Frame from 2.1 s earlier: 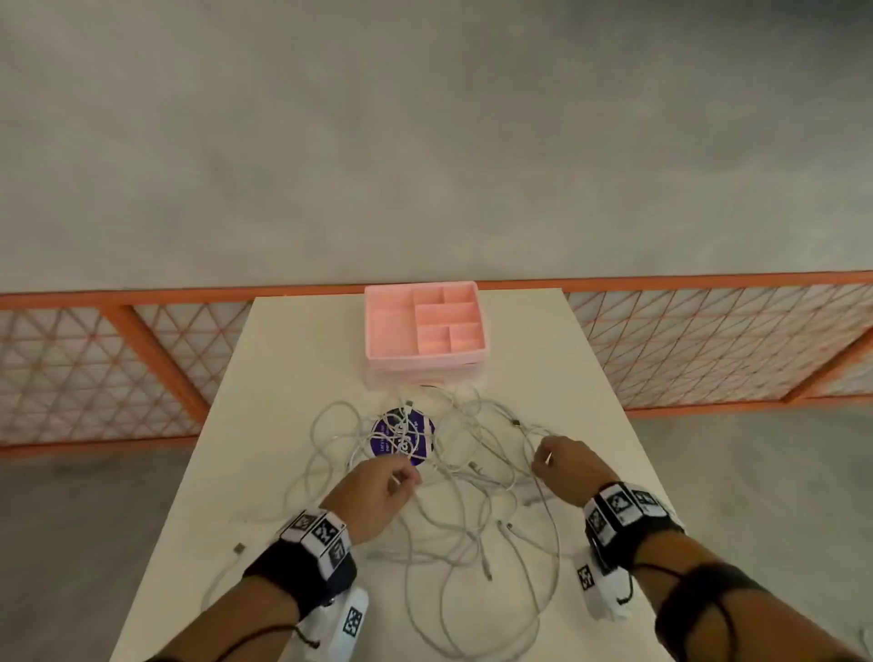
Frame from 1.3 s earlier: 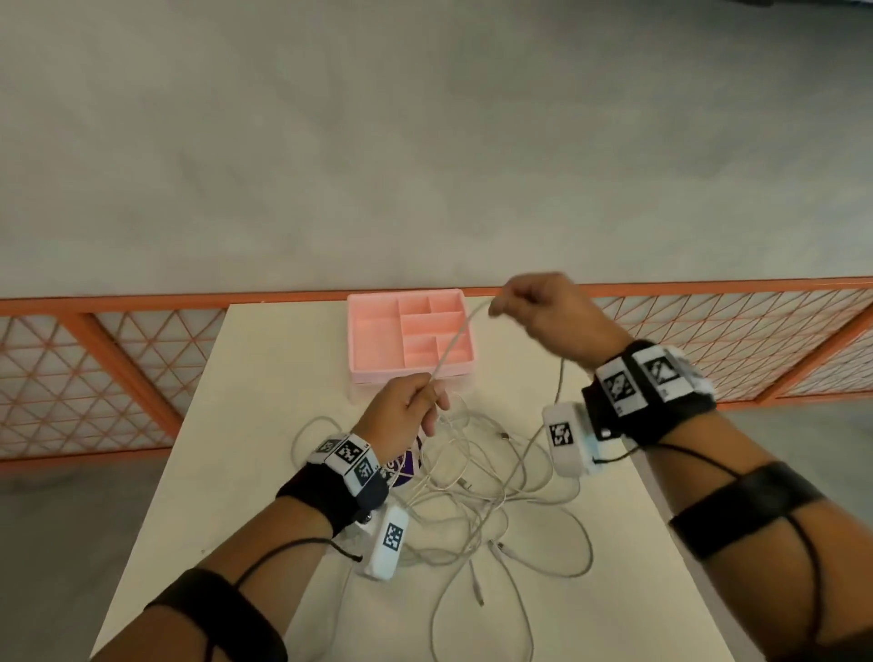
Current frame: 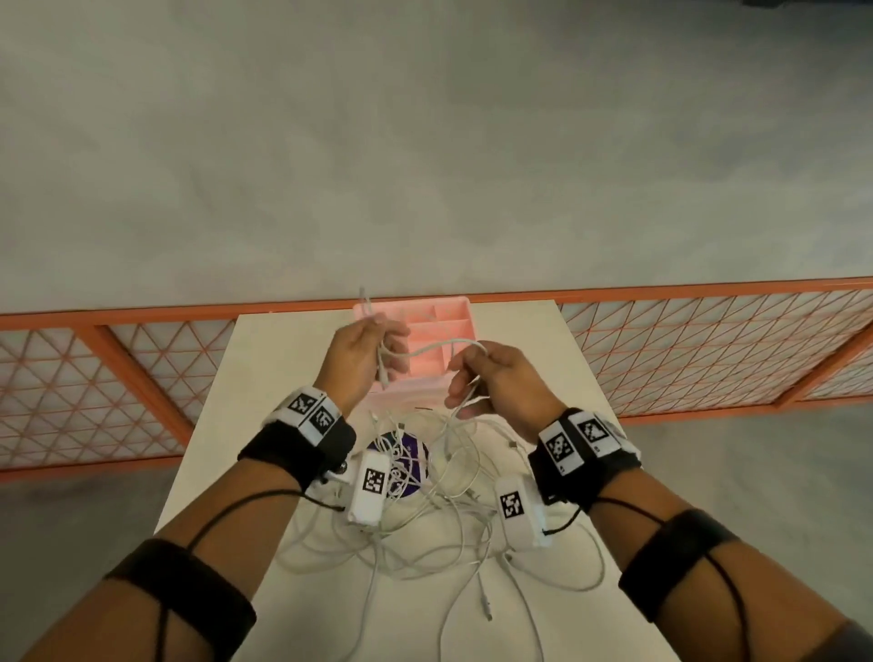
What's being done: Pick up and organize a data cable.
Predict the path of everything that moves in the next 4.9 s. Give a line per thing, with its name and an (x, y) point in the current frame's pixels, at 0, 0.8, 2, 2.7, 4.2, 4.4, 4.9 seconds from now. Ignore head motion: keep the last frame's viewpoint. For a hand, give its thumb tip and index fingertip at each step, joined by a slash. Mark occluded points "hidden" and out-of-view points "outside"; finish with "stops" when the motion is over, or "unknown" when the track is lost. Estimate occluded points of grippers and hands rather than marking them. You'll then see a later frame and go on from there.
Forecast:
white data cable: (434, 347) (456, 422) (432, 352) (478, 508) (388, 448) (351, 432) (330, 416)
white data cable: hidden hidden hidden hidden hidden (417, 463) (481, 416)
left hand: (378, 315)/(405, 336) (445, 428)/(433, 443) (235, 325)/(258, 339) (345, 405)/(341, 438) (372, 417)/(382, 421) (352, 410)/(359, 414) (340, 381)/(330, 411)
right hand: (469, 352)/(455, 369) (487, 381)/(470, 398) (609, 308)/(604, 309) (632, 494)/(635, 496) (400, 449)/(407, 460) (422, 461)/(431, 465) (509, 400)/(491, 400)

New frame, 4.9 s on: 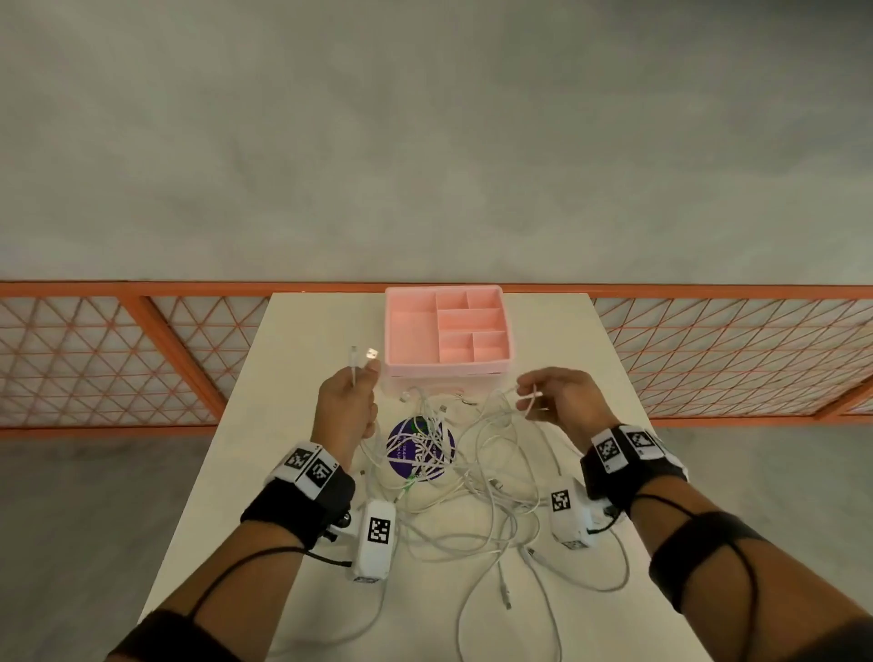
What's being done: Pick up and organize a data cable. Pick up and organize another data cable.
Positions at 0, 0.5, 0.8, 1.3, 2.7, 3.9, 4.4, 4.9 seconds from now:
white data cable: (363, 396) (408, 385) (419, 377) (422, 413) (397, 385) (373, 420) (412, 407) (478, 459)
white data cable: (511, 407) (447, 347) (449, 367) (483, 272) (451, 391) (552, 499) hidden hidden
left hand: (374, 363)/(364, 391) (413, 350)/(430, 366) (425, 343)/(448, 352) (427, 383)/(444, 401) (405, 359)/(421, 376) (369, 393)/(369, 397) (397, 365)/(414, 361) (364, 426)/(364, 430)
right hand: (541, 393)/(523, 391) (477, 362)/(456, 343) (450, 374)/(445, 391) (542, 250)/(526, 270) (452, 322)/(449, 350) (660, 427)/(661, 430) (418, 449)/(426, 469) (591, 424)/(618, 441)

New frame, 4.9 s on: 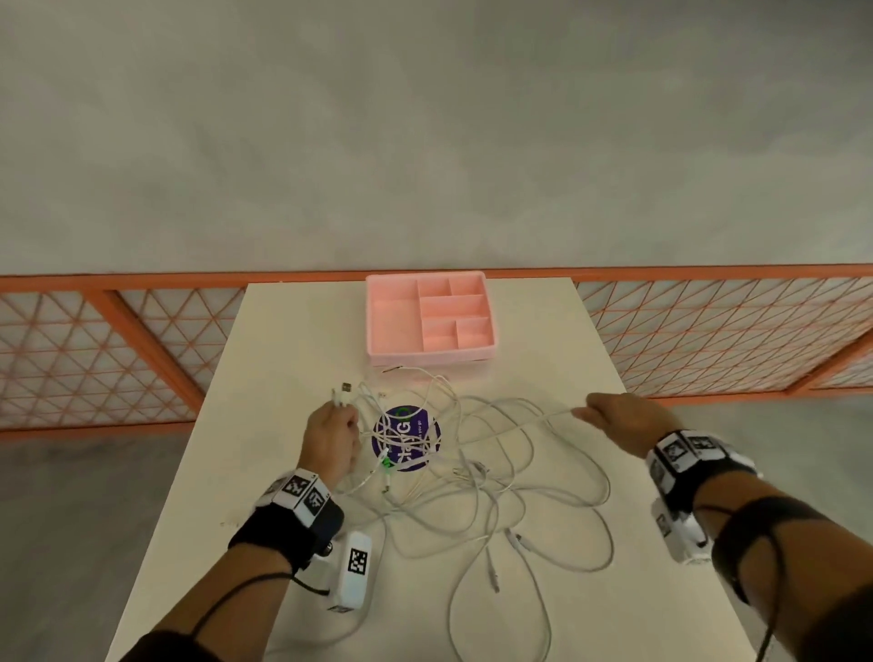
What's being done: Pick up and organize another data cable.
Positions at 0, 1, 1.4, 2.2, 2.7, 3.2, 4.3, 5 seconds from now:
white data cable: (464, 448) (497, 535) (451, 556) (444, 542) (413, 496) (419, 472) (399, 430) (407, 446)
white data cable: hidden hidden hidden (469, 420) (436, 436) (414, 409) (420, 352) (434, 390)
left hand: (346, 418)/(346, 423) (360, 465)/(363, 481) (387, 475)/(390, 487) (388, 452)/(388, 459) (389, 416)/(401, 427) (406, 403)/(418, 415) (407, 373)/(418, 380) (421, 387)/(422, 411)
right hand: (575, 409)/(602, 424) (695, 576)/(704, 567) (556, 464)/(553, 471) (489, 424)/(493, 411) (452, 428)/(437, 425) (413, 406)/(417, 411) (423, 358)/(422, 366) (433, 395)/(441, 402)

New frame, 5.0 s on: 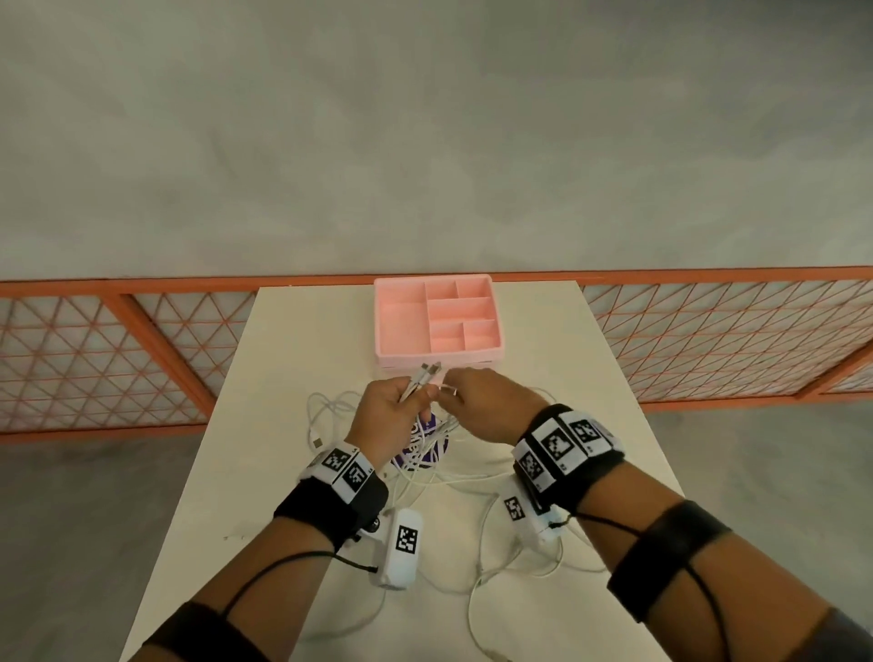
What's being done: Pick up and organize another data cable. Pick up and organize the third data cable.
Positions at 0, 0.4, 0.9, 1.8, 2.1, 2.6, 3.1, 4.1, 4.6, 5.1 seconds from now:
white data cable: (416, 444) (436, 490) (448, 482) (437, 479) (429, 477) (427, 485) (440, 475) (433, 484) (441, 475) (471, 493)
white data cable: (442, 389) (488, 296) (496, 495) (519, 480) (462, 414) (511, 283) (468, 471) (514, 464) (482, 398) (560, 459)
left hand: (429, 386)/(431, 409) (410, 400)/(417, 415) (424, 387)/(429, 407) (411, 381)/(419, 394) (413, 370)/(424, 386) (394, 387)/(403, 405) (418, 372)/(428, 386) (407, 384)/(416, 402) (416, 364)/(431, 380) (369, 338)/(383, 369)
right hand: (441, 394)/(449, 401) (520, 270)/(509, 288) (450, 387)/(453, 348) (495, 354)/(501, 311) (430, 374)/(445, 399) (560, 246)/(538, 272) (442, 381)/(439, 367) (489, 373)/(485, 341) (490, 411)/(496, 426) (685, 366)/(687, 371)

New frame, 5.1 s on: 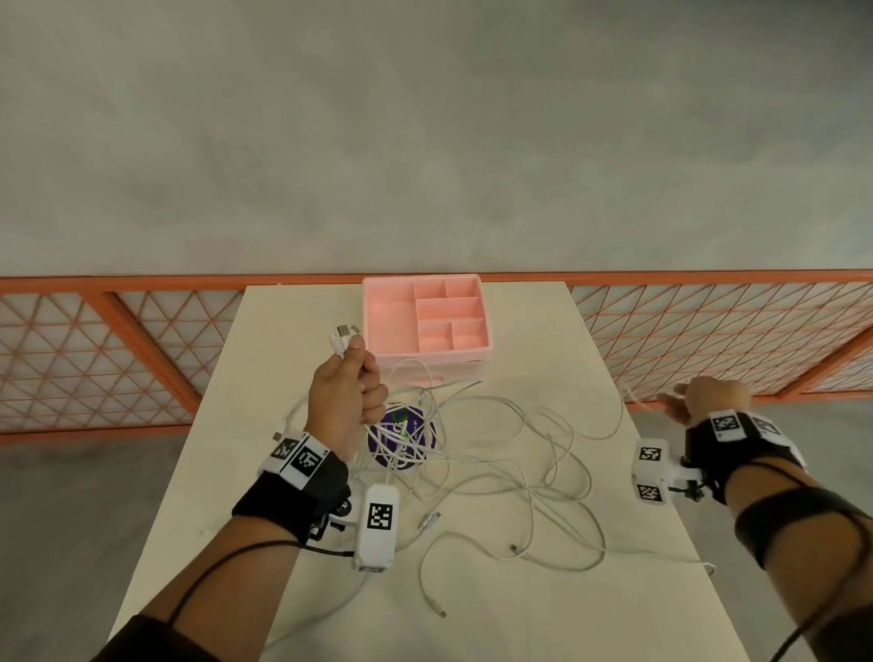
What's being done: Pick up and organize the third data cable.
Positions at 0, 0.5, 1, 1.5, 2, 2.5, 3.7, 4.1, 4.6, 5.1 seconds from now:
white data cable: (457, 491) (393, 386) (468, 408) (494, 484) (452, 496) (428, 505) (479, 466) (475, 529) (441, 557) (421, 507)
white data cable: hidden hidden (550, 461) (550, 461) (550, 461) (550, 461) (550, 461) (550, 461) (550, 461) (482, 418)
left hand: (356, 336)/(370, 367) (311, 271)/(336, 302) (270, 342)/(286, 370) (385, 408)/(384, 439) (394, 419)/(397, 430) (401, 432)/(408, 443) (318, 424)/(315, 430) (375, 462)/(372, 466) (365, 477)/(363, 482) (378, 424)/(365, 448)
right hand: (668, 366)/(670, 371) (412, 410)/(434, 430) (631, 388)/(651, 410) (631, 445)/(643, 458) (471, 393)/(469, 381) (388, 411)/(379, 395) (623, 429)/(644, 453) (649, 537)/(673, 532) (465, 498)/(448, 496) (451, 452)/(455, 451)

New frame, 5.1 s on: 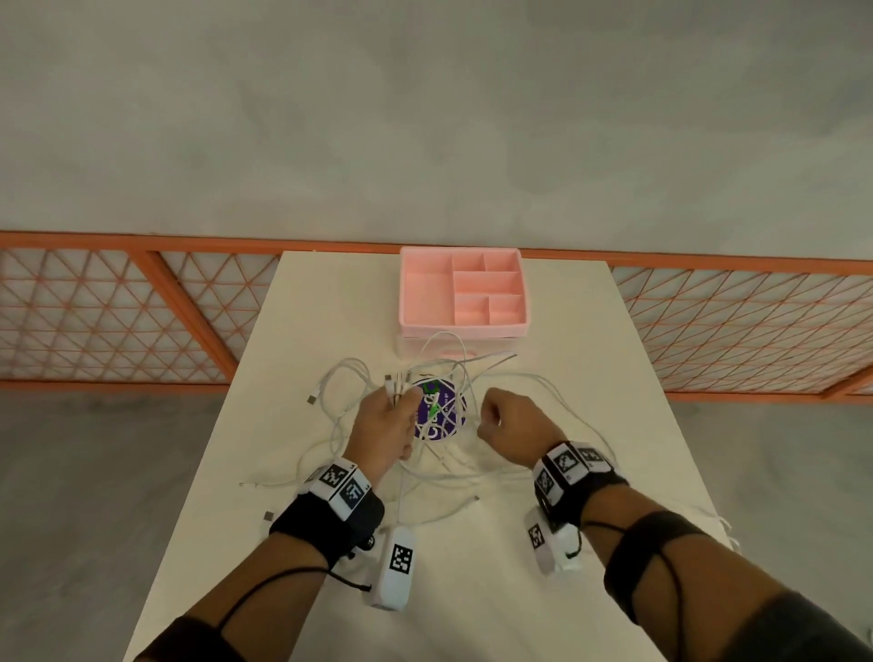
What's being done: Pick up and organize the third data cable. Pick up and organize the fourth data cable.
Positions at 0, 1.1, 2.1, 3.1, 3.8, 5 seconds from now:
white data cable: (457, 476) (493, 452) (508, 458) (500, 458) (495, 476) (478, 454)
white data cable: (546, 389) (532, 348) (583, 219) (554, 248) (541, 434) (517, 364)
left hand: (416, 393)/(404, 414) (454, 354)/(463, 365) (446, 356)/(453, 370) (441, 363)/(446, 372) (477, 397)/(475, 411) (427, 372)/(432, 385)
right hand: (486, 426)/(490, 424) (560, 347)/(573, 334) (629, 242)/(621, 248) (609, 219)/(594, 211) (485, 389)/(462, 338) (476, 373)/(468, 384)

